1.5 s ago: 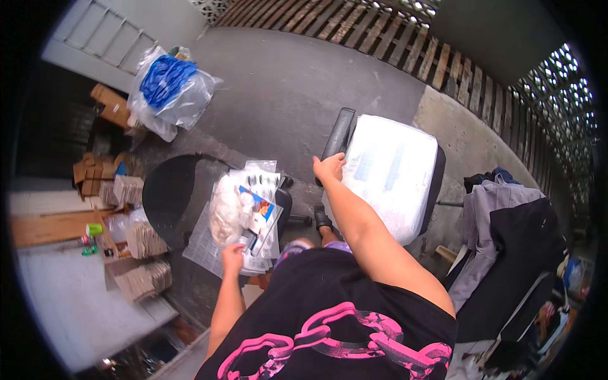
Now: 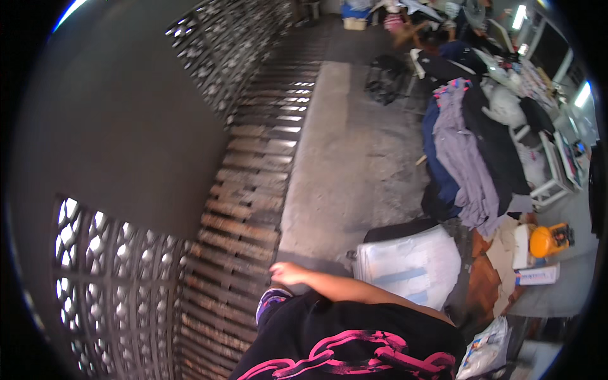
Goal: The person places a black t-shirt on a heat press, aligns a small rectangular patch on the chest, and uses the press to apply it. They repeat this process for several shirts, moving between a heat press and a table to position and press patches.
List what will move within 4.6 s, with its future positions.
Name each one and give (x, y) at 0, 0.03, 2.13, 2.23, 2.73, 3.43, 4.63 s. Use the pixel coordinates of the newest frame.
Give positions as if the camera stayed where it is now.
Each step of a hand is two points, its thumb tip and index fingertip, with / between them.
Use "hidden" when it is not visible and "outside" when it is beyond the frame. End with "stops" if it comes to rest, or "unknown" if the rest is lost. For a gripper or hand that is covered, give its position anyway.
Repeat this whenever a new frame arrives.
small rectangular transfer patch: hidden hidden hidden hidden (410, 34) (459, 18) hidden
left hand: (260, 343)/(259, 347) (257, 334)/(255, 338) (343, 42)/(342, 44) (344, 42)/(342, 43) (406, 31)/(405, 33) (460, 18)/(461, 21) (475, 23)/(475, 25)
right hand: (273, 278)/(271, 271) (271, 272)/(268, 264) (394, 51)/(395, 52) (403, 40)/(404, 41) (404, 57)/(404, 61) (467, 27)/(471, 30) (492, 38)/(494, 42)

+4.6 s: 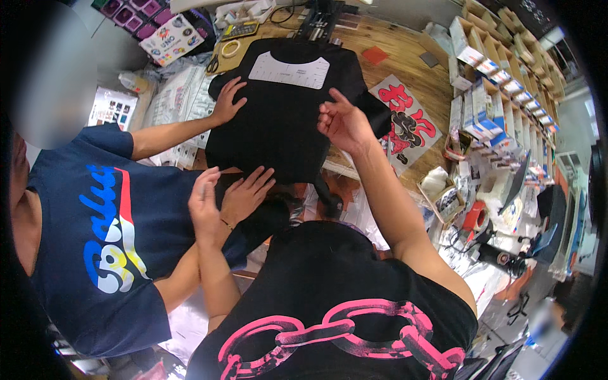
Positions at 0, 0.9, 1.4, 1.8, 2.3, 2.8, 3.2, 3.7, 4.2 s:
left hand: (208, 183)/(217, 178) (209, 122)/(216, 125) (227, 105)/(237, 103) (199, 88)/(209, 81) (194, 82)/(204, 76) (196, 75)/(205, 73) (195, 73)/(203, 70) stops
right hand: (327, 105)/(329, 93) (349, 115)/(326, 122) (407, 137)/(401, 126) (421, 135)/(418, 125) (434, 140)/(430, 127) (425, 136)/(423, 126) (427, 140)/(425, 130) (428, 140)/(426, 131) (423, 133)/(422, 122)

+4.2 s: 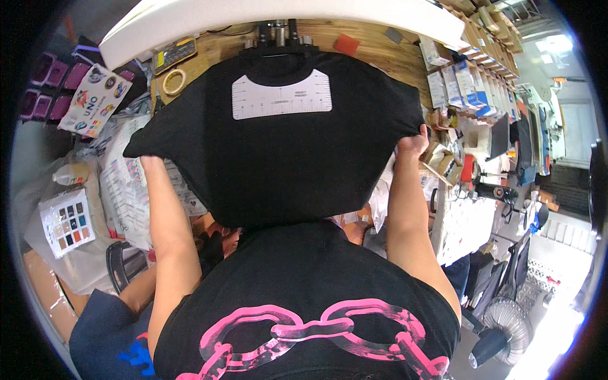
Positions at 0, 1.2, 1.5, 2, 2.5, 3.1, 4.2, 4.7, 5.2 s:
small rectangular transfer patch: hidden hidden (245, 132) (249, 133) (251, 132) (242, 113) hidden hidden hidden
left hand: (144, 123)/(151, 116) (202, 132)/(206, 119) (239, 131)/(245, 116) (241, 134)/(249, 115) (242, 133)/(249, 116) (232, 121)/(239, 110) (180, 157)/(191, 160) (275, 163)/(284, 145) (254, 112)/(258, 82)
right hand: (424, 124)/(418, 112) (370, 125)/(373, 121) (326, 127)/(334, 106) (323, 128)/(331, 108) (324, 128)/(332, 108) (341, 114)/(348, 106) (356, 142)/(341, 150) (366, 169)/(352, 171) (366, 175)/(353, 176)

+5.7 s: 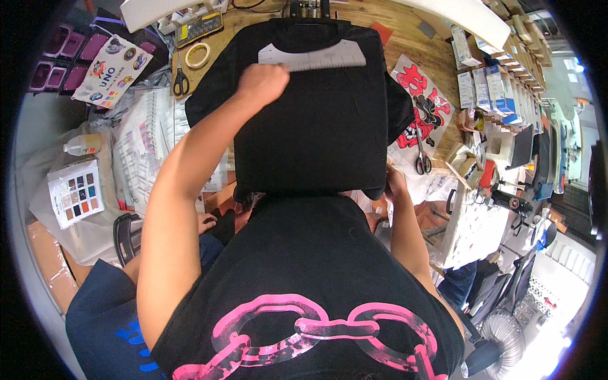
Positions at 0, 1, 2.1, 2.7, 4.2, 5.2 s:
black t-shirt: (310, 108) (306, 108) (310, 121) (310, 117) (308, 144) (308, 125)
white t-shirt alignment ruler: (312, 59) (185, 130) stops
left hand: (270, 75)/(271, 67) (233, 169)/(240, 172) (232, 44)/(226, 43) (227, 51)/(220, 49) (254, 24)/(247, 15) (223, 125)/(224, 138)
right hand: (384, 163)/(376, 162) (389, 156)/(371, 158) (388, 44)/(388, 40) (380, 48)/(386, 49) (363, 28)/(371, 23) (382, 125)/(382, 133)

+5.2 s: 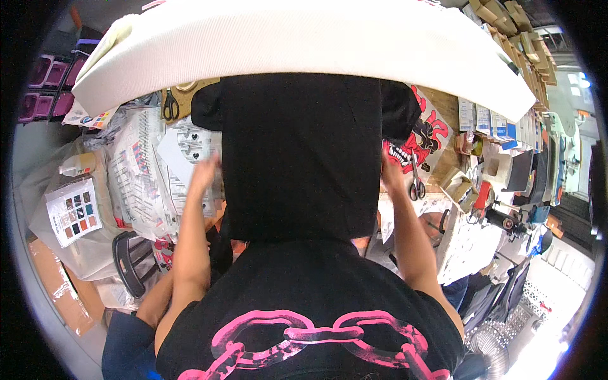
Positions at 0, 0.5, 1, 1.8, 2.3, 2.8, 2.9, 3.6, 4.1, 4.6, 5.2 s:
small rectangular transfer patch: hidden hidden hidden hidden hidden hidden hidden (308, 185) (308, 154) (305, 163) (309, 90)
black t-shirt: (301, 152) (300, 139) (306, 152) (295, 145) (304, 144) (303, 138) (304, 136) (297, 165) stops
left hand: (216, 152)/(217, 163) (225, 188)/(232, 191) (194, 108)/(214, 106) (173, 109)/(176, 108) (167, 109)/(173, 111) (230, 203)/(235, 206) (226, 204)/(231, 205) (305, 170)/(305, 152) (289, 153)/(287, 148) (296, 156)/(296, 153) (298, 114)/(298, 94)
right hand: (378, 151)/(377, 157) (365, 184)/(356, 185) (419, 117)/(408, 107) (439, 118)/(427, 109) (434, 110)/(421, 104) (372, 199)/(359, 201) (379, 198)/(366, 200) (315, 170)/(313, 176) (326, 154)/(325, 152) (316, 163)/(314, 156) (321, 101)/(329, 83)

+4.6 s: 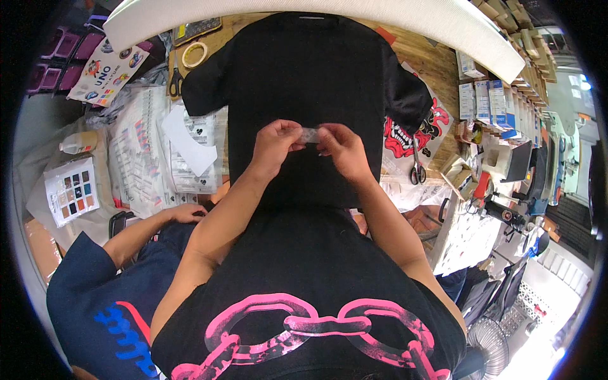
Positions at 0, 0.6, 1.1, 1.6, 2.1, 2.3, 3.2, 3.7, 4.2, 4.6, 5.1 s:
small rectangular transfer patch: (309, 136) (315, 68) (315, 68) (315, 68) (315, 74) (315, 74) (315, 77) stops
left hand: (300, 130)/(300, 127) (303, 91)/(304, 72) (303, 90)/(303, 70) (303, 90)/(303, 71) (301, 91)/(304, 77) (300, 93)/(304, 78) (300, 95)/(302, 80) (294, 78)/(299, 67) (322, 187)/(330, 175) (319, 176)/(327, 163) (328, 195)/(324, 176)
right hand: (320, 136)/(318, 130) (326, 79)/(335, 63) (323, 89)/(331, 70) (323, 89)/(331, 70) (325, 92)/(330, 75) (325, 94)/(330, 77) (326, 95)/(331, 79) (329, 88)/(336, 79) (376, 214)/(379, 212) (368, 257)/(368, 258) (370, 259)/(368, 259)

